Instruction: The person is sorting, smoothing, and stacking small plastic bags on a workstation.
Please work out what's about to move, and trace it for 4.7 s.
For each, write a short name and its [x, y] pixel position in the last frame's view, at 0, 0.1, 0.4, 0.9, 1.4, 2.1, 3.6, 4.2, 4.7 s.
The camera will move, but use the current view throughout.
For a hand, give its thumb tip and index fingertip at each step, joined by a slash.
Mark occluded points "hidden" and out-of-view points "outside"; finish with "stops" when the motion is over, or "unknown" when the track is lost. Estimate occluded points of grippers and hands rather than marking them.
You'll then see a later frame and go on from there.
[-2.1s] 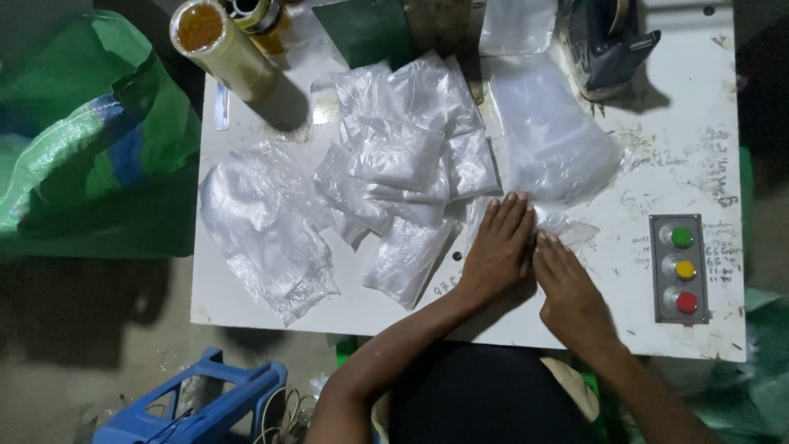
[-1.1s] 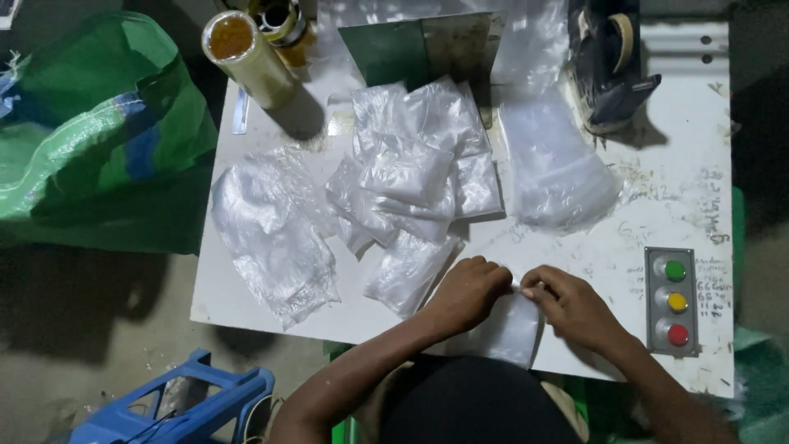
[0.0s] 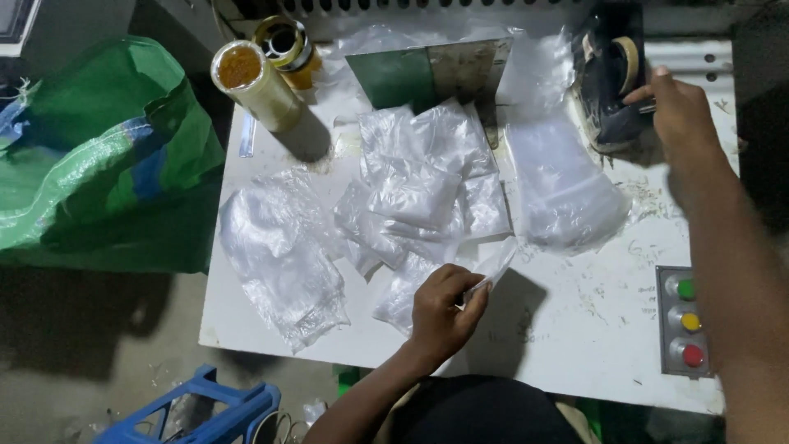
clear packet of folded bags: [491, 271] [489, 266] [494, 252] [511, 287] [411, 225] [400, 232] stops
stack of clear plastic bags: [563, 185] [563, 185] [563, 185] [563, 185] [550, 188] [554, 310] [563, 290] [580, 283] [683, 291]
single clear wrapper bag: hidden hidden hidden hidden hidden hidden hidden [304, 291] [525, 279]
left hand: [485, 284]/[482, 278] [484, 280]/[481, 276] [495, 274]/[490, 268] [504, 271]/[505, 274] [385, 230]/[357, 209] [559, 286]/[552, 270] [557, 287]/[553, 274] [279, 273]/[272, 273] [511, 280]/[518, 292]
right hand: [659, 74]/[636, 96] [651, 76]/[642, 92] [638, 153]/[630, 161] [517, 277]/[534, 300] [544, 185]/[595, 145] [577, 279]/[566, 279] [551, 310]/[571, 286] [588, 283]/[579, 268] [699, 303]/[700, 281]

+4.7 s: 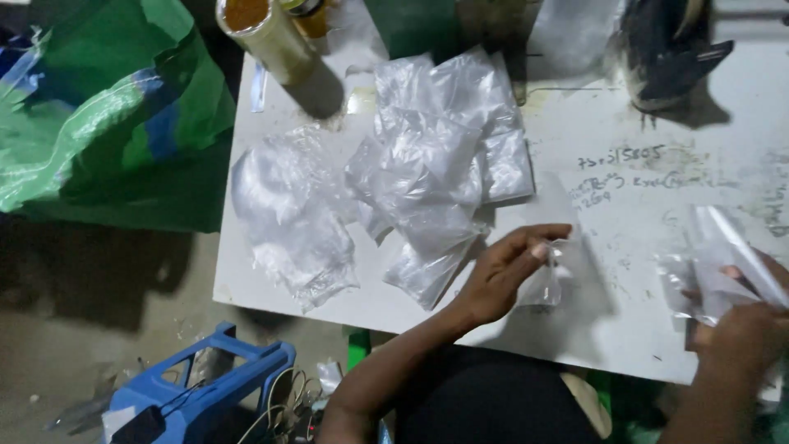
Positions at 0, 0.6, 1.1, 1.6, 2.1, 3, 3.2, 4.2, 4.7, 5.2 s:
stack of clear plastic bags: [727, 269] [642, 288] [644, 293] [642, 289] [609, 279] [629, 226] [577, 240] [584, 244] [568, 284] [556, 324]
single clear wrapper bag: [551, 247] [614, 261] [594, 266] [614, 252] [601, 262] hidden hidden hidden hidden hidden
left hand: [536, 247]/[542, 260] [592, 260]/[576, 243] [557, 234]/[543, 214] [563, 255]/[559, 251] [573, 253]/[587, 240] [616, 293]/[621, 288] [588, 311]/[600, 298] [596, 294]/[605, 273] [540, 261]/[545, 249] [553, 301]/[546, 285]
right hand: [745, 282]/[748, 259] [652, 321]/[640, 271] [664, 330]/[648, 277] [625, 308]/[640, 276] [611, 280]/[603, 265] [599, 289]/[599, 273] [589, 270]/[578, 272] [664, 208]/[658, 189] [600, 292]/[610, 275] [575, 301]/[566, 288]

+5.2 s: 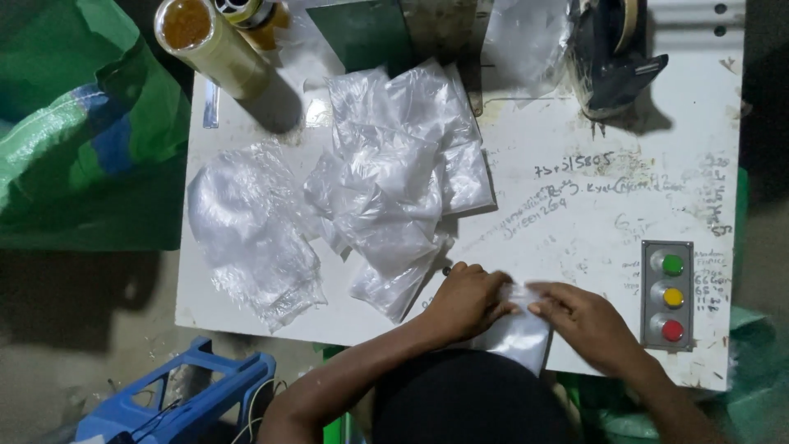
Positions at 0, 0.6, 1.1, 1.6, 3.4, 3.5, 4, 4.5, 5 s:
stack of clear plastic bags: [515, 331] [499, 266] [511, 241] [536, 253] [377, 181] stops
stack of clear plastic bags: hidden hidden hidden hidden [205, 14] [205, 14] [205, 14] outside outside
stack of clear plastic bags: hidden hidden hidden hidden [479, 32] [479, 32] [479, 32] outside [515, 112]
left hand: [514, 305]/[508, 289] [489, 270]/[482, 271] [503, 256]/[500, 254] [534, 259]/[531, 260] outside/[151, 402] [195, 270]/[204, 232] [237, 36]/[281, 74] outside/[336, 8] [279, 69]/[254, 79]
right hand: [534, 305]/[527, 291] [684, 89]/[682, 88] [644, 94]/[640, 113] [547, 247]/[550, 282] [509, 187]/[505, 182] [509, 190]/[507, 184] [568, 64]/[563, 81] [524, 26]/[527, 30] [527, 172]/[511, 132]

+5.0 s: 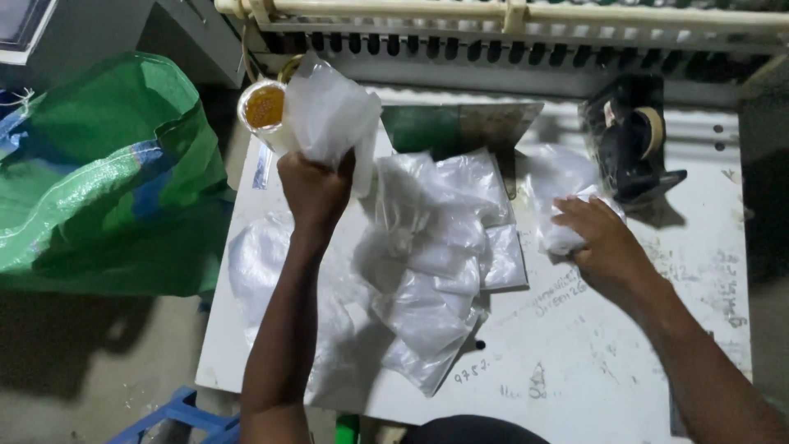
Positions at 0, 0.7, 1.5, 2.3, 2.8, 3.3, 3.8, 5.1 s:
stack of clear plastic bags: [330, 117] [591, 418] [584, 385] [557, 391] [586, 373] [677, 384] [612, 395] [640, 406]
stack of clear plastic bags: [565, 203] [592, 250] stops
single clear wrapper bag: hidden hidden hidden hidden [317, 345] [517, 345] [587, 370] [595, 362]
left hand: [362, 152]/[338, 158] [580, 365]/[561, 342] [543, 356]/[532, 330] [555, 377]/[546, 363] [300, 319]/[290, 322] [509, 377]/[521, 366] [558, 366]/[553, 355] [588, 375]/[612, 374]
right hand: [569, 253]/[554, 217] [583, 370]/[578, 347] [538, 419]/[579, 371] [556, 388]/[568, 349] [585, 368]/[608, 342] [672, 387]/[687, 366] [636, 437]/[609, 383] [614, 386]/[610, 369]

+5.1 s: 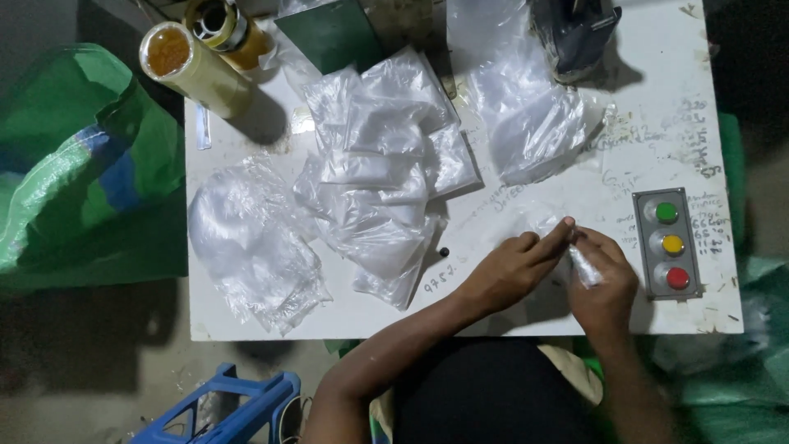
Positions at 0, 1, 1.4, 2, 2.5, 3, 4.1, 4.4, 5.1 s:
stack of clear plastic bags: [570, 250] [530, 230] [523, 271] [500, 258] [556, 257] [518, 290] [458, 231] [460, 220] [481, 254]
left hand: [542, 247]/[563, 239] [546, 308]/[548, 300] [499, 292]/[502, 254] [496, 255]/[493, 216] [519, 251]/[526, 255] [512, 256]/[507, 248] [458, 244]/[454, 233] [464, 233]/[457, 222] [451, 226]/[454, 231]
right hand: [572, 254]/[565, 239] [561, 237]/[543, 275] [583, 235]/[575, 218] [504, 271]/[501, 230] [553, 297]/[547, 279] [526, 254]/[524, 242] outside/[588, 19] [606, 33]/[604, 46] [501, 225]/[510, 236]

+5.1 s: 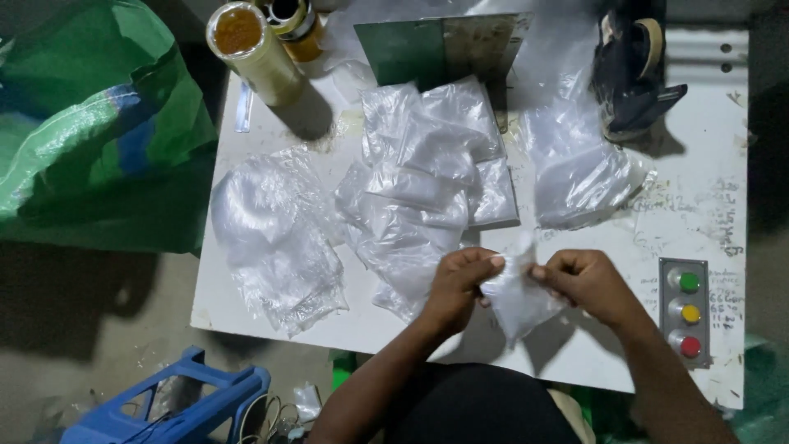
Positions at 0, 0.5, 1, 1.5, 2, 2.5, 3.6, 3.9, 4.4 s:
stack of clear plastic bags: [518, 290] [433, 232] [503, 254] stops
stack of clear plastic bags: [584, 173] [567, 171] [572, 272] [598, 284] [595, 276] [577, 273] [649, 288] [719, 316] [625, 301]
single clear wrapper bag: hidden hidden hidden hidden hidden hidden [490, 277] [606, 285] [593, 274]
left hand: [497, 258]/[496, 263] [452, 258]/[457, 232] [569, 260]/[522, 236] [586, 280]/[590, 277] [577, 262]/[568, 229] [579, 260]/[571, 254] [473, 278]/[479, 275] [576, 246]/[585, 260] [560, 234]/[555, 237]
right hand: [540, 264]/[546, 276] [558, 170]/[608, 149] [579, 260]/[567, 250] [608, 301]/[593, 287] [568, 312]/[585, 276] [589, 288]/[612, 262] [653, 296]/[670, 284] [742, 337]/[751, 325] [663, 349]/[635, 297]

